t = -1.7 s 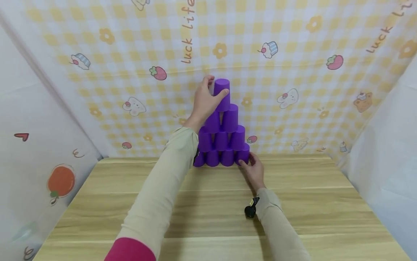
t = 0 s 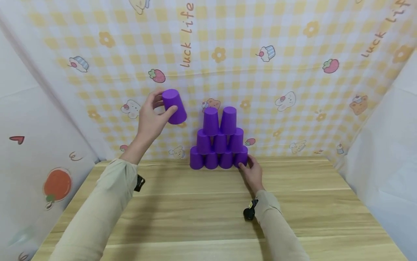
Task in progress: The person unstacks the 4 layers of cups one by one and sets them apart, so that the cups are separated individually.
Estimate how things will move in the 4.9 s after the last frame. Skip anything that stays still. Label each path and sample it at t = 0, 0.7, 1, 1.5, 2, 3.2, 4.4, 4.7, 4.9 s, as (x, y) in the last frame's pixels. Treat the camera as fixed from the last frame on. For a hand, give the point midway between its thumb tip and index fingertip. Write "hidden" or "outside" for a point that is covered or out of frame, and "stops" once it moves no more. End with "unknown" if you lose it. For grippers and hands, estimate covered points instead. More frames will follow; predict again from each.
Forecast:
purple plastic cup: (174, 107) (154, 135) (152, 145) (151, 153) (154, 160) stops
left hand: (168, 98) (146, 130) (145, 141) (144, 150) (147, 158) (156, 122) (204, 112) (205, 113) (208, 114)

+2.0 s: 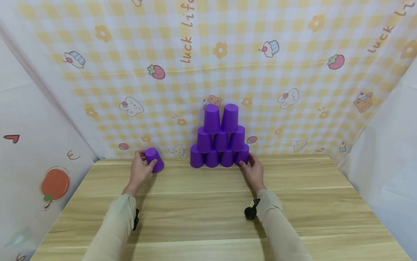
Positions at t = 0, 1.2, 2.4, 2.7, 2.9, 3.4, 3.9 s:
purple plastic cup: (212, 119) (212, 119) (212, 119) (212, 119) (212, 119) (211, 118) (189, 113)
left hand: (147, 157) (155, 120) (205, 109) (206, 111) (209, 112) (208, 112) (184, 107)

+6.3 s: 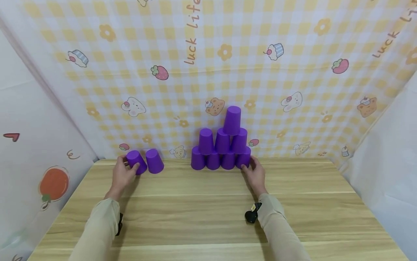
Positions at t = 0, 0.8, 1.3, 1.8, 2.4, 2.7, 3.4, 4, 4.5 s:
purple plastic cup: (232, 120) (232, 120) (232, 120) (232, 120) (232, 120) (232, 120) (236, 119) (221, 113) (184, 120)
left hand: (128, 161) (118, 149) (151, 125) (181, 117) (212, 115) (226, 113) (234, 112) (215, 107) (177, 113)

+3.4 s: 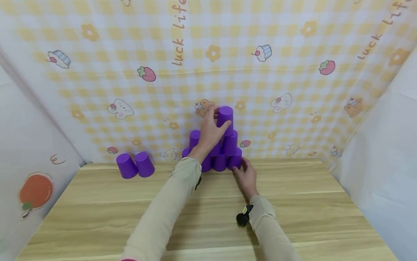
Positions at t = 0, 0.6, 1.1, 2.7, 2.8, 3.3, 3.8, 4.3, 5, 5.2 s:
purple plastic cup: (225, 120) (209, 115) (170, 122) (161, 166) stops
left hand: (223, 114) (204, 108) (164, 115) (155, 162) (155, 162) (155, 161) (154, 160) (158, 151) (168, 134) (176, 132)

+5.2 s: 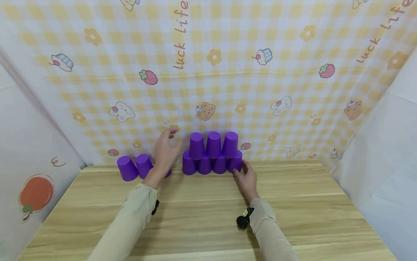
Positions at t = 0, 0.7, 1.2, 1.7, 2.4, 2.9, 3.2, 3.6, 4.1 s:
purple plastic cup: (197, 146) (197, 146) (197, 146) (196, 144) (179, 143) (164, 146) (154, 149) (136, 158) (127, 169)
left hand: (177, 134) (192, 134) (194, 137) (192, 136) (175, 136) (158, 140) (147, 143) (127, 151) (118, 164)

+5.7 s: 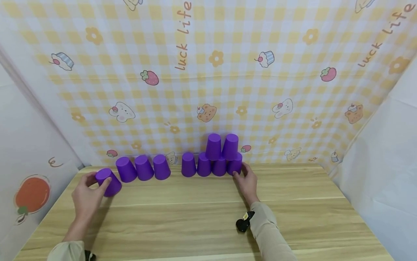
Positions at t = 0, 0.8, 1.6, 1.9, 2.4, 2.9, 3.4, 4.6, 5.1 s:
left hand: (98, 176) (96, 176) (97, 177) (95, 177) (103, 155) (157, 143) (191, 140) (211, 139) (211, 140)

